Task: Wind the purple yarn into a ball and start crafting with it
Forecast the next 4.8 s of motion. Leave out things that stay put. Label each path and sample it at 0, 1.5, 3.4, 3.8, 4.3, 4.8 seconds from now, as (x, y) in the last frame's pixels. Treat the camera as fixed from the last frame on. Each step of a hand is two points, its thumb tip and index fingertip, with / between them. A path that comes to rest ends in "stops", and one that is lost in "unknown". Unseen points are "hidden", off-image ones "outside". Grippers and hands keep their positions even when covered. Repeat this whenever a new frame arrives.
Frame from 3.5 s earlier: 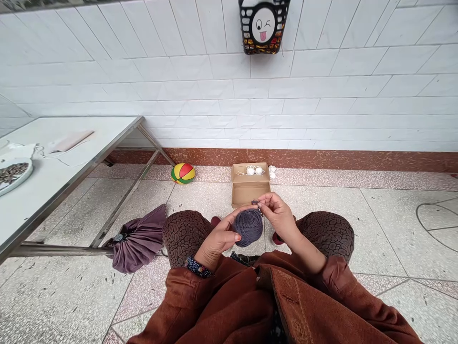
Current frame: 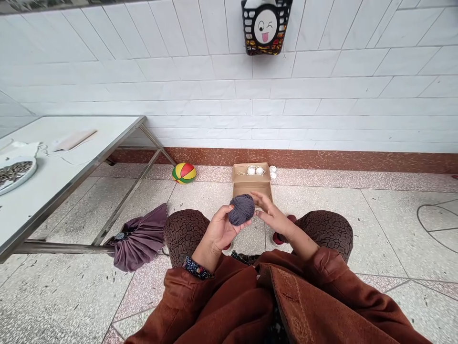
large purple yarn ball: (241, 209) (231, 203) (239, 199) stops
left hand: (233, 207)/(241, 202) (233, 210)/(229, 192) (256, 197)/(255, 201) (248, 181)/(250, 184) (232, 179)/(234, 179) (235, 182)/(233, 170)
right hand: (255, 211)/(250, 197) (264, 214)/(264, 217) unknown

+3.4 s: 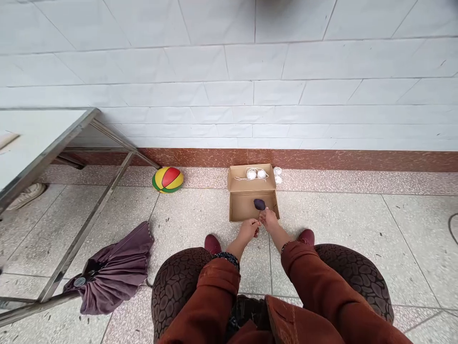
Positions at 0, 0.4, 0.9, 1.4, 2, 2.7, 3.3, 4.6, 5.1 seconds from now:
small purple yarn bundle: hidden hidden hidden hidden hidden (258, 238) (221, 215) (234, 221) (229, 218)
left hand: (262, 222)/(261, 226) (253, 213)/(255, 214) (228, 229)/(232, 227) (237, 278)/(230, 224) (247, 248)/(236, 206) (264, 258)/(266, 218) (222, 229)/(222, 198) (233, 234)/(235, 200) (232, 220)/(227, 194)

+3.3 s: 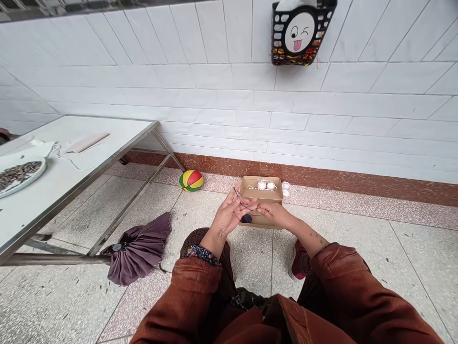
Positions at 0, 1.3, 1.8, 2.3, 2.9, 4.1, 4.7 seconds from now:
small purple yarn bundle: (239, 197) (247, 204) (244, 200) (258, 209) (247, 202) stops
left hand: (241, 200)/(241, 185) (247, 206)/(249, 188) (247, 200)/(244, 186) (262, 212)/(262, 198) (247, 201)/(247, 186) stops
right hand: (256, 210)/(258, 215) (258, 207)/(256, 212) (257, 223)/(256, 227) (265, 206)/(261, 208) (259, 211)/(258, 215) (257, 213)/(256, 217) (256, 225)/(256, 230)

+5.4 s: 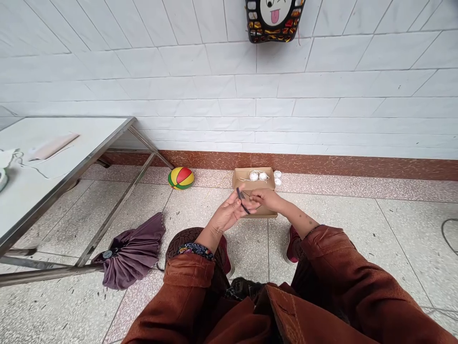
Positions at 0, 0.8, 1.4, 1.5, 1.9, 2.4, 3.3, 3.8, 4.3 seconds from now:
small purple yarn bundle: (242, 201) (240, 201) (241, 201) (236, 197) (231, 194) (250, 208) (230, 194) (249, 210) (231, 195)
left hand: (241, 201)/(245, 185) (243, 200)/(243, 187) (240, 201)/(243, 185) (234, 196)/(234, 180) (231, 193)/(228, 179) (251, 210)/(258, 197) (229, 192)/(227, 179) (248, 211)/(257, 198) (229, 192)/(228, 178)
right hand: (249, 198)/(249, 202) (246, 208)/(245, 212) unknown

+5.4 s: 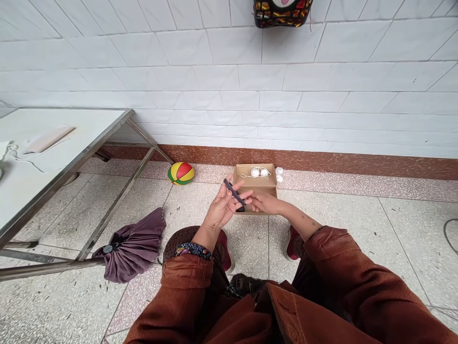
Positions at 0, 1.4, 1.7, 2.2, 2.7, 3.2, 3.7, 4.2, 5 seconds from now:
small purple yarn bundle: (234, 192) (241, 198) (233, 192) (251, 208) (249, 207) (244, 197) (250, 187) (244, 189) (246, 196)
left hand: (232, 192)/(232, 175) (234, 195)/(242, 180) (229, 189)/(231, 174) (250, 207)/(263, 200) (241, 200)/(259, 192) (235, 195)/(246, 182) (247, 200)/(247, 187) (239, 199)/(240, 193) (249, 200)/(247, 196)

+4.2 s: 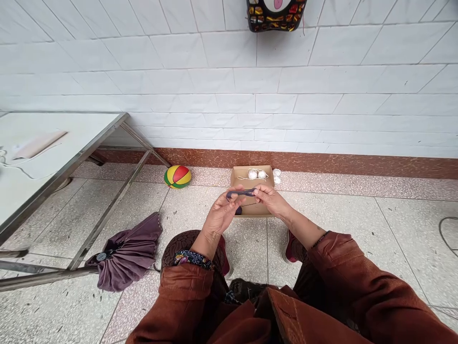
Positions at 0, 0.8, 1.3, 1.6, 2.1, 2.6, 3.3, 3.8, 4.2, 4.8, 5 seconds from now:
small purple yarn bundle: (241, 193) (243, 199) (246, 204) (248, 205) (247, 202) (248, 200) (250, 200) (252, 207) (247, 200) (240, 201) (248, 206)
left hand: (236, 203)/(237, 197) (247, 203)/(244, 199) (246, 209)/(251, 209) (248, 209)/(250, 210) (246, 206)/(245, 195) (246, 205)/(249, 197) (249, 204)/(250, 198) (252, 208)/(251, 206) (245, 202)/(243, 199) (242, 203)/(244, 201) (249, 208)/(249, 205)
right hand: (253, 190)/(253, 195) (249, 201)/(245, 201) (250, 204)/(244, 201) (251, 205)/(249, 206) (252, 205)/(251, 203) (251, 202)/(254, 201) (249, 202)/(253, 200) (255, 197)/(256, 199) (246, 197)/(248, 201) (248, 205)/(245, 208) (253, 192)/(250, 195)

